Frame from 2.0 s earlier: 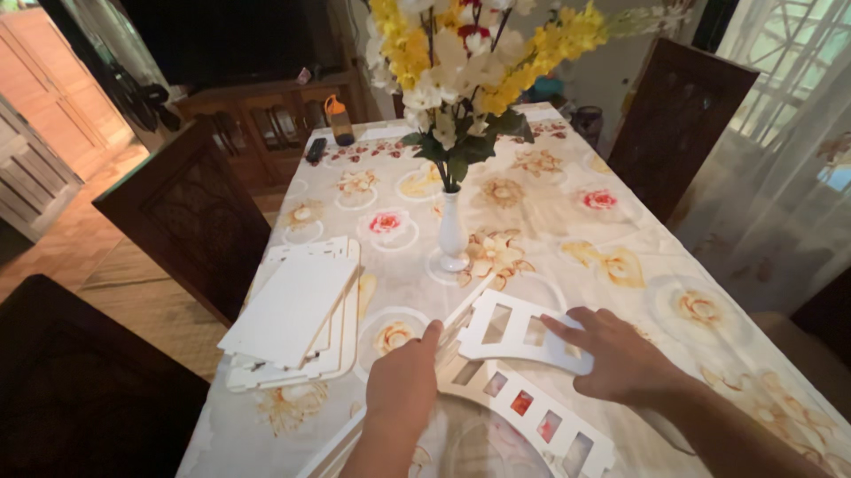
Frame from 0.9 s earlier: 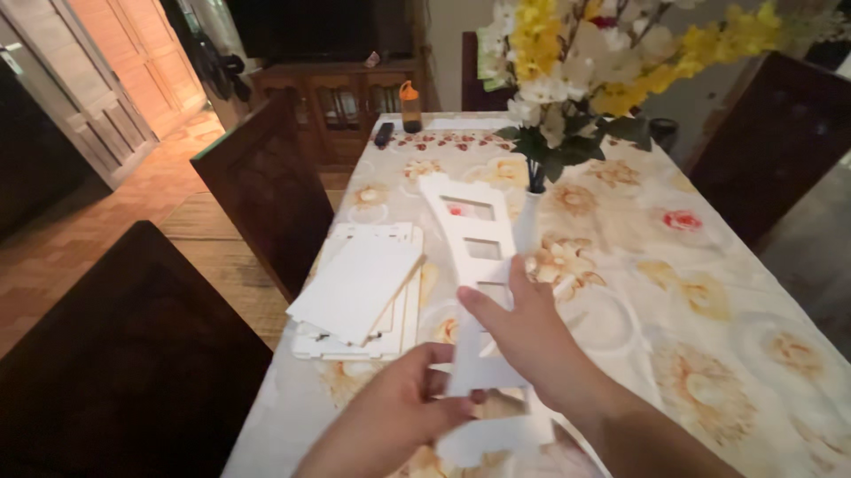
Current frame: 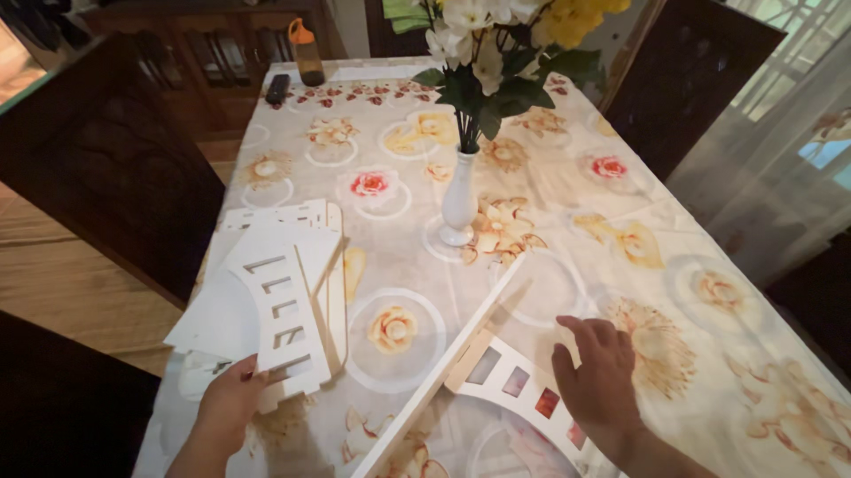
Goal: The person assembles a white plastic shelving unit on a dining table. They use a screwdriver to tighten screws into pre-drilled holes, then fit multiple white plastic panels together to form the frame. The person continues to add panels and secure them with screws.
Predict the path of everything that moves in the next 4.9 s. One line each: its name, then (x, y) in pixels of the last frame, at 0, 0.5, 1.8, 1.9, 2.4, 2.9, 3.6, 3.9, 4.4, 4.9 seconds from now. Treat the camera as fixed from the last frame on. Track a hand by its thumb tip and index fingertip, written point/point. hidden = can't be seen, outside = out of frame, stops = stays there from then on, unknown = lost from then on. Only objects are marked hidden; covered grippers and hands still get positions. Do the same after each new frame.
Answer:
white curved side panel with cutouts: (283, 319) (285, 293) (330, 378) stops
white curved side panel with cutouts: (549, 406) (544, 396) (695, 369) (696, 379) (671, 402) (669, 412) outside stops
white rectangular slatted panel: (436, 378) (436, 378) (474, 404) (481, 425) (470, 419) (464, 441) (479, 452) stops
left hand: (264, 373)/(266, 359) (338, 329)/(306, 302) (516, 435)/(525, 395) (534, 446)/(552, 405) outside/(531, 452) outside/(514, 474) (361, 356)/(351, 332) (312, 289)/(308, 258) (271, 314)/(272, 274) (257, 322)/(266, 285)
right hand: (558, 352)/(561, 322) (544, 434)/(563, 374) (673, 406)/(726, 403) (674, 414)/(727, 412) (651, 436)/(700, 422) (661, 436)/(692, 426) (650, 343)/(643, 304) (703, 267)/(692, 222) (714, 280)/(712, 218) (690, 299)/(690, 236)

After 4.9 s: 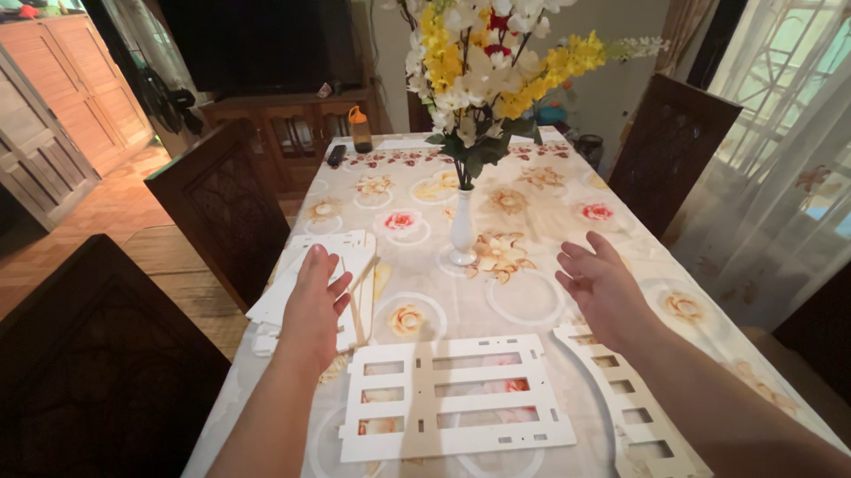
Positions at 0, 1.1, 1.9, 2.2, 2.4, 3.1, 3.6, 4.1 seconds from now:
white curved side panel with cutouts: (621, 394) (621, 394) (621, 394) (621, 394) (621, 394) (621, 394) (613, 376) (590, 312)
left hand: (315, 251)/(319, 250) (318, 261)/(321, 256) (313, 264)/(319, 261) (315, 268)/(321, 264) (326, 279)/(333, 275) (412, 438)/(386, 407) (413, 452)/(389, 416) (415, 452)/(389, 414)
right hand: (572, 265)/(590, 235) (571, 276)/(587, 239) (569, 279)/(585, 241) (569, 278)/(585, 241) (576, 282)/(589, 246) (654, 445)/(659, 406) (626, 410)/(661, 395) (587, 353)/(636, 330)

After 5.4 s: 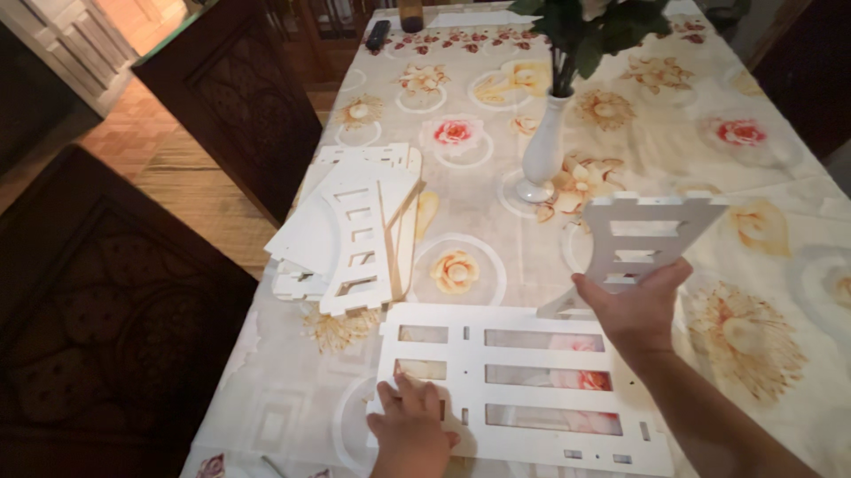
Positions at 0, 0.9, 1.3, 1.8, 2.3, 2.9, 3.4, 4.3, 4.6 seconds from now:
white curved side panel with cutouts: (359, 247) (359, 247) (359, 247) (360, 240) (430, 307) (605, 385) (651, 443) (660, 452) (663, 447)
white curved side panel with cutouts: (632, 256) (655, 250) (619, 269) stops
left hand: (453, 434)/(426, 387) (626, 240)/(656, 182) (397, 249)/(361, 229) (334, 305)/(337, 304) (386, 394)/(395, 383) (496, 461)/(496, 421) (539, 471)/(555, 430) (550, 461)/(547, 451) (552, 462)/(549, 448)
right hand: (579, 277)/(654, 254) (603, 278)/(668, 245) (521, 349)/(553, 323) (472, 347)/(474, 324) (485, 342)/(492, 309) (636, 410)/(618, 358) (666, 439)/(654, 395) (671, 450)/(653, 416) (686, 453)/(667, 421)

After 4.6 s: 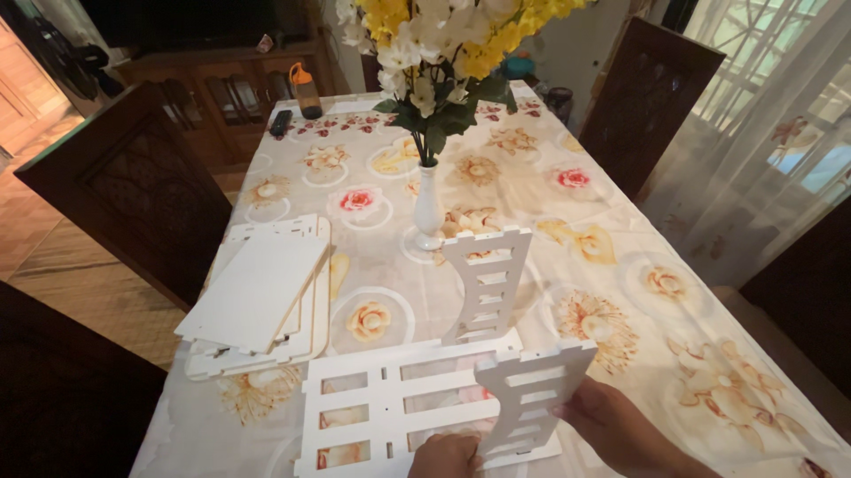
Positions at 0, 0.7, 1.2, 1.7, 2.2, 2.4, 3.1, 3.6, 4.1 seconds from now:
plain white solid panel: (258, 289) (258, 289) (258, 289) (258, 289) (258, 289) (258, 289) (249, 299) (283, 435) (315, 439)
left hand: (478, 461)/(475, 450) (472, 464)/(468, 461) (466, 455)/(463, 432) (273, 382)/(265, 369) (175, 337)/(183, 336) (183, 327)/(188, 324) (202, 333)/(218, 334) (207, 442)/(224, 435) (217, 422)/(262, 419)
right hand: (561, 410)/(546, 390) (556, 428)/(547, 409) (543, 438)/(565, 419) (364, 378)/(363, 353) (305, 335)/(315, 318) (301, 337)/(321, 321) (298, 329)/(302, 322) outside/(392, 448) (376, 464)/(378, 428)

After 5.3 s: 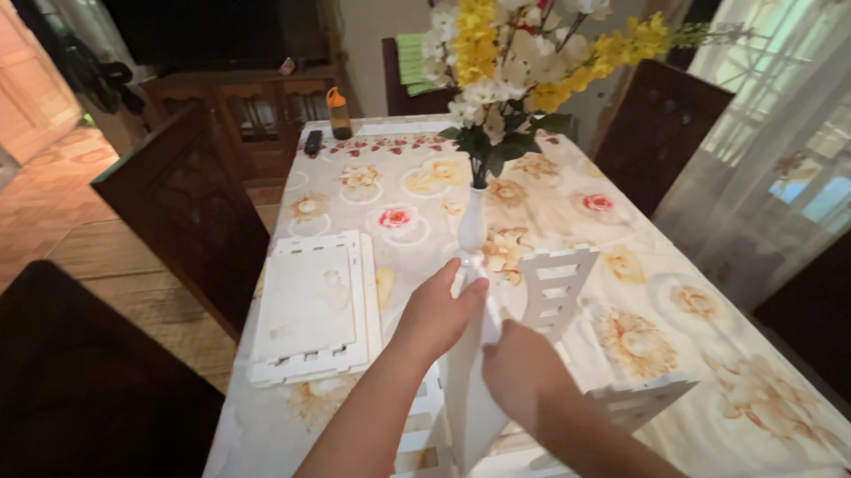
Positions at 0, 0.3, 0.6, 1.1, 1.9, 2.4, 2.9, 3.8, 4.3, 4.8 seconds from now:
plain white solid panel: (472, 378) (472, 385) (473, 384) (463, 383) (485, 388) (462, 375) (445, 371) (465, 363) stops
left hand: (484, 282)/(453, 260) (503, 290)/(460, 256) (509, 288)/(468, 258) (483, 294)/(452, 255) (516, 293)/(478, 256) (485, 299)/(457, 258) (460, 302)/(438, 261) (266, 328)/(270, 330) (270, 339)/(264, 333) (266, 338)/(268, 334)
right hand: (490, 346)/(502, 343) (491, 349)/(501, 346) (495, 346)/(505, 346) (484, 351)/(487, 352) (516, 359)/(525, 353) (489, 364)/(489, 357) (465, 380)/(467, 359) (357, 349)/(352, 312) (371, 342)/(373, 320) (366, 332)/(369, 324)

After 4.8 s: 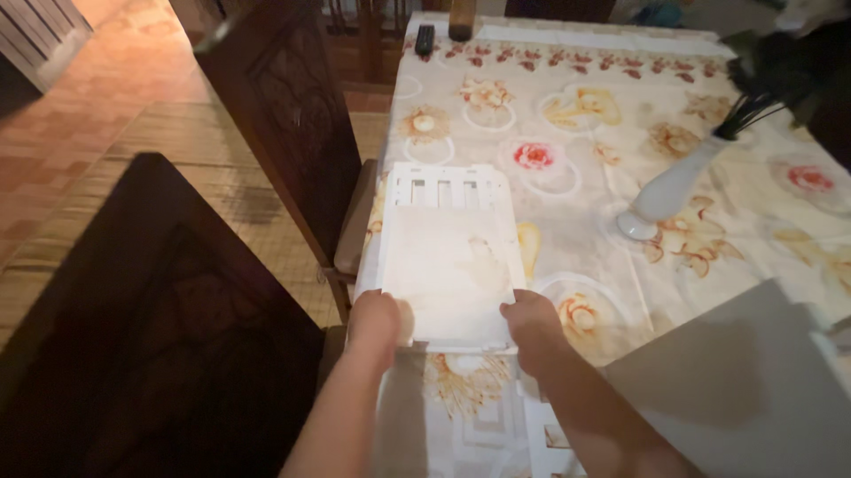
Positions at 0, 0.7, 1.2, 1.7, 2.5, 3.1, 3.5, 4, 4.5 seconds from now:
white solid panel with brown stains: (449, 276) outside hidden outside outside outside outside outside outside
left hand: (388, 297)/(387, 290) (561, 165)/(577, 131) outside outside outside outside outside outside outside
right hand: (502, 312)/(503, 301) outside unknown

